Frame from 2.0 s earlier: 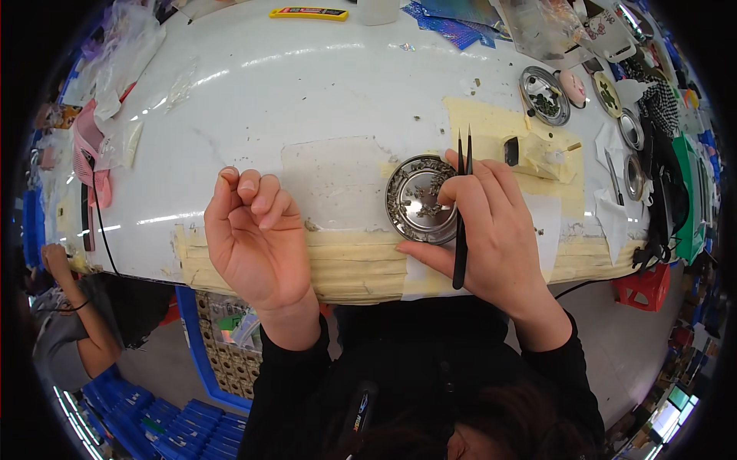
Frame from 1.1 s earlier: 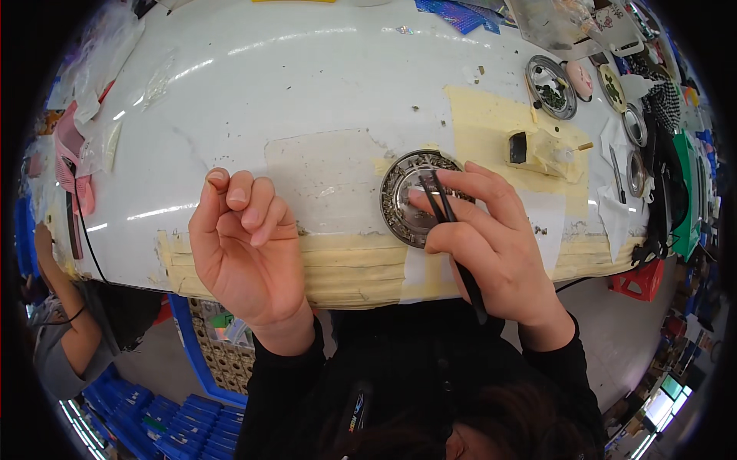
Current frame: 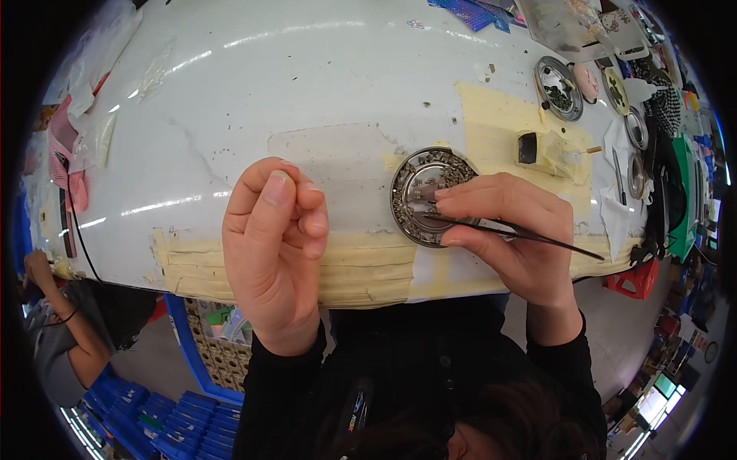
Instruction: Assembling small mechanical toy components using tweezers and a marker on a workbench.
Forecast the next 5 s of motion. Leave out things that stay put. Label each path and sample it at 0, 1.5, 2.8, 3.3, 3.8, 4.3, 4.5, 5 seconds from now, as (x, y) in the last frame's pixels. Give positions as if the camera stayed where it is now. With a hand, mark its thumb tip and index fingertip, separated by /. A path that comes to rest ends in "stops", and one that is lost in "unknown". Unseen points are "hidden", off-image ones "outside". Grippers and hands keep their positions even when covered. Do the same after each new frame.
black tweezers: (507, 231) (493, 246) (562, 223) (561, 221) (557, 205) (566, 210) (560, 210) (535, 334)
left hand: (259, 181)/(283, 169) (336, 188)/(354, 177) (481, 213)/(494, 214) (480, 214)/(491, 211) (482, 229)/(492, 222) (476, 230)/(486, 217) (476, 233)/(490, 219) (482, 232)/(495, 223)
right hand: (449, 247)/(454, 201) (442, 235)/(440, 215) (573, 210)/(528, 213) (572, 206)/(527, 210) (577, 186)/(535, 196) (587, 193)/(545, 201) (584, 194)/(545, 202) (512, 351)/(524, 306)

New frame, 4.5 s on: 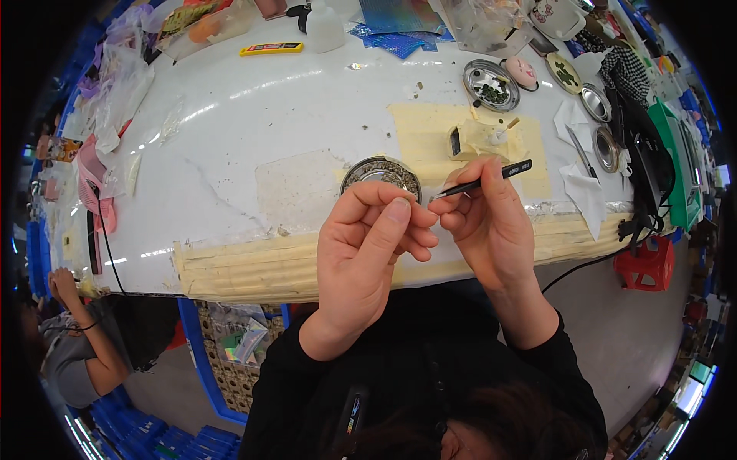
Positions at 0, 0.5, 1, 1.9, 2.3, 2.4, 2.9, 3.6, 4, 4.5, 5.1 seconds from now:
black tweezers: (484, 182) (469, 291) (469, 294) (503, 192) (503, 190) (503, 191) (519, 192) (518, 193) (519, 199) (517, 201) (514, 194)
tiny olive toy component: hidden hidden hidden (433, 204) (431, 201) (430, 202) (432, 210) (431, 213) (431, 209) (432, 204) (448, 204)
left hand: (391, 206)/(406, 196) (393, 204)/(408, 198) (402, 209)/(415, 204) (413, 210)/(425, 201) (414, 209)/(422, 202) (414, 208)/(422, 201) (413, 209)/(432, 216) (414, 209)/(438, 213) (411, 205)/(431, 215) (411, 203)/(433, 209) (425, 203)/(449, 205)
right hand: (507, 162)/(465, 177) (447, 310)/(450, 264) (438, 311)/(449, 275) (522, 178)/(477, 184) (524, 176)/(480, 182) (523, 177)/(481, 182) (531, 184)/(485, 188) (525, 185)/(482, 189) (523, 193)/(481, 191) (524, 199)/(483, 190) (537, 188)/(495, 185)

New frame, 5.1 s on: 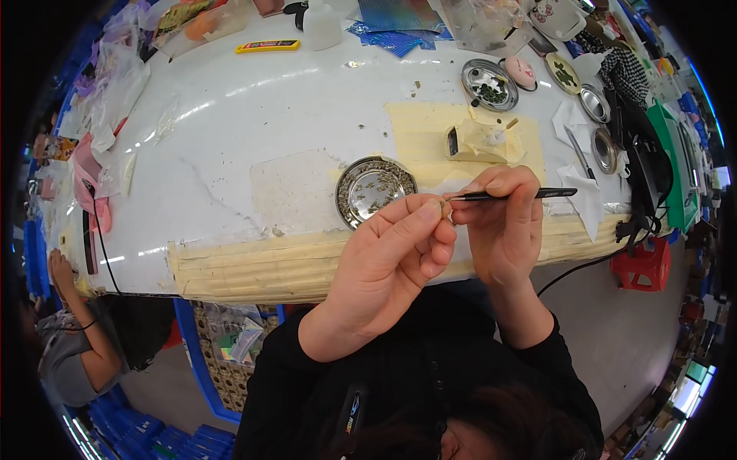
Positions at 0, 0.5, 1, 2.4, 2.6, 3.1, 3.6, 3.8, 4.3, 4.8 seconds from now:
black tweezers: (511, 195) (514, 203) (473, 295) (473, 296) (512, 270) (493, 188) (519, 196) stops
left hand: (421, 204)/(446, 207) (414, 197)/(436, 200) (404, 206)/(422, 201) (400, 206)/(413, 198) (404, 206)/(417, 199) (426, 215)/(442, 215) (422, 210)/(444, 216) stops
right hand: (535, 190)/(492, 187) (531, 205)/(491, 198) (444, 316)/(455, 271) (439, 305)/(452, 266) (485, 274)/(473, 241) (520, 169)/(480, 180) (540, 182)/(493, 187) (541, 185)/(494, 189) (533, 176)/(488, 187) (530, 183)/(487, 190)

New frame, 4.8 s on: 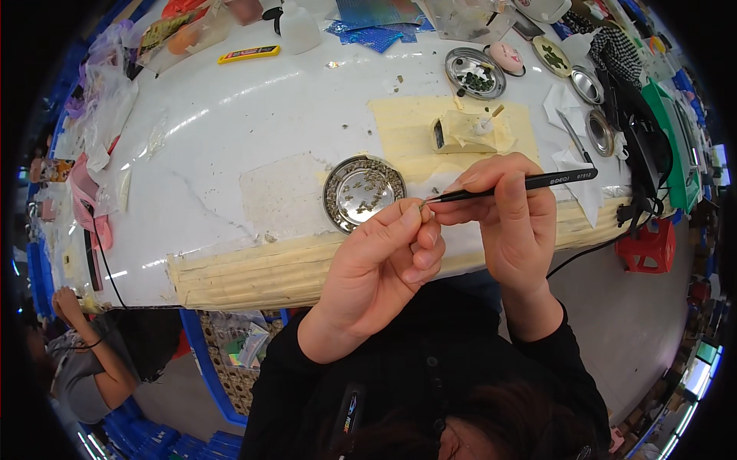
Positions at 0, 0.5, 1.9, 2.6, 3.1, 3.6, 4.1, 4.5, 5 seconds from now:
black tweezers: (512, 186) (509, 186) (520, 209) (519, 201) (511, 175) (503, 166) (497, 160) (510, 168) (533, 199)
tiny olive toy component: (423, 207) (421, 206) hidden (448, 225) (422, 207) (408, 198) (403, 195) (412, 203) (435, 211)
right hand: (518, 172)/(473, 183) (517, 175)/(472, 184) (556, 205)/(509, 209) (545, 199)/(499, 198) (518, 162)/(474, 176) (501, 150)/(459, 168) (496, 141)/(454, 164) (520, 151)/(474, 167) (544, 185)/(493, 191)

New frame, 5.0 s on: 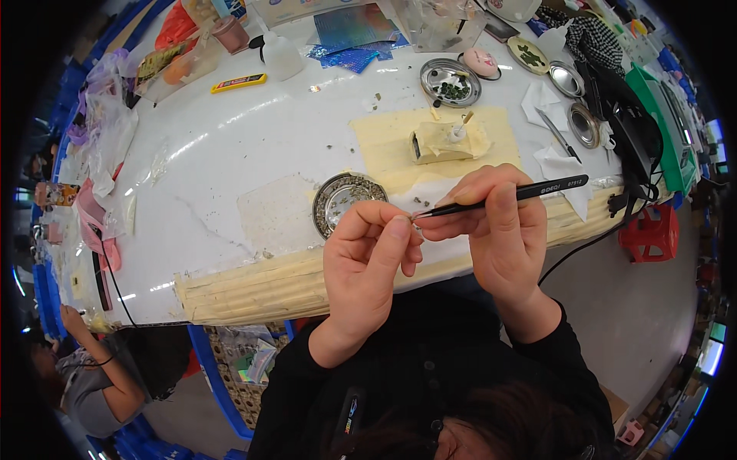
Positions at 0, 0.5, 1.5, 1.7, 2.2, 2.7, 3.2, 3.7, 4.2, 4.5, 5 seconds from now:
black tweezers: (503, 198) (505, 201) (543, 199) (522, 238) (503, 264) (500, 274) (531, 249) (545, 174) (508, 139) (540, 152) (501, 204)
thin glue needle with tan handle: (466, 118) (466, 118) (466, 118) (466, 118) (466, 118) (466, 118) (466, 118) (466, 118) (466, 115) (488, 117) (450, 214)
tiny olive toy component: (412, 219) (413, 219) (407, 207) (410, 207) (410, 210) (409, 214) (410, 231) (406, 231) (400, 228) (402, 233) (414, 242)
left hand: (396, 223)/(404, 222) (402, 225)/(406, 219) (398, 207)/(410, 211) (397, 208)/(411, 210) (398, 212)/(410, 211) (398, 214)/(408, 214) (400, 229)/(411, 232) (399, 232)/(411, 235) (393, 226)/(403, 232) (395, 232)/(404, 236) (405, 239)/(412, 241)
right hand: (512, 183)/(465, 195) (515, 190)/(466, 198) (546, 196)/(508, 190) (500, 244)/(476, 228) (474, 284)/(456, 245) (461, 293)/(452, 250) (508, 260)/(495, 219) (517, 142)/(504, 133) (476, 118)/(481, 112) (501, 119)/(507, 115) (464, 197)/(458, 195)

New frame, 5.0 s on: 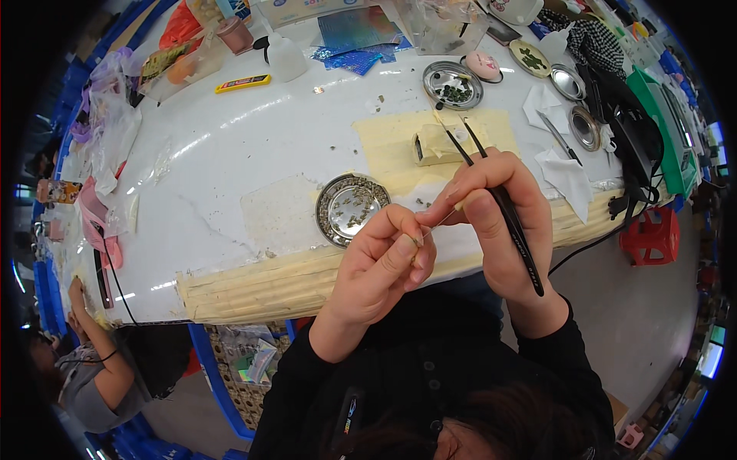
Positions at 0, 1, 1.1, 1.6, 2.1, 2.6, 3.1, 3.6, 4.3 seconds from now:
black tweezers: (502, 205) (500, 209) (499, 209) (519, 210) (514, 146) (503, 234) (513, 235) (513, 235) (512, 271)
thin glue needle with tan handle: (451, 214) (449, 218) (448, 219) (473, 223) (476, 119) (471, 129) stops
tiny olive toy component: (416, 242) (414, 243) (414, 244) (413, 243) (408, 242) (407, 244) (416, 255) (418, 257) (410, 240)
right hand: (465, 197)/(460, 195) (463, 204)/(458, 202) (461, 205)/(456, 203) (499, 207)/(480, 198) (488, 117)/(494, 115) (510, 292)/(497, 155) (476, 260)/(465, 240) (470, 256)/(464, 242) (457, 281)/(460, 247)

